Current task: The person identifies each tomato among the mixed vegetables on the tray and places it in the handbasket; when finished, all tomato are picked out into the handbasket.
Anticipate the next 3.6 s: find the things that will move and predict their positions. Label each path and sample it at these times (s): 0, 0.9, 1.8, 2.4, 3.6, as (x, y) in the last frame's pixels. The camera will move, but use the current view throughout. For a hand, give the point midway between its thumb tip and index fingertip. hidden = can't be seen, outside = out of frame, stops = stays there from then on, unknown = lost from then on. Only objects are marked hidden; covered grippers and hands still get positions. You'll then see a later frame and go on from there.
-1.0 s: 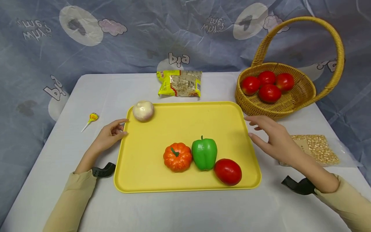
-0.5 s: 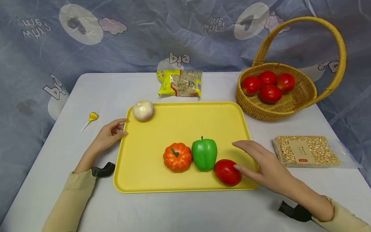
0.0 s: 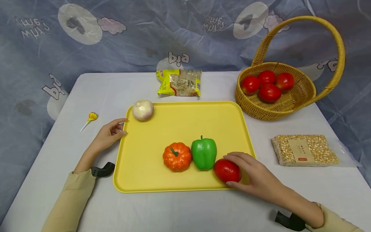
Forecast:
red tomato: (227, 171) (231, 171) (252, 130) (262, 94) (259, 97)
right hand: (231, 172) (232, 173) (255, 132) (265, 93) (262, 95)

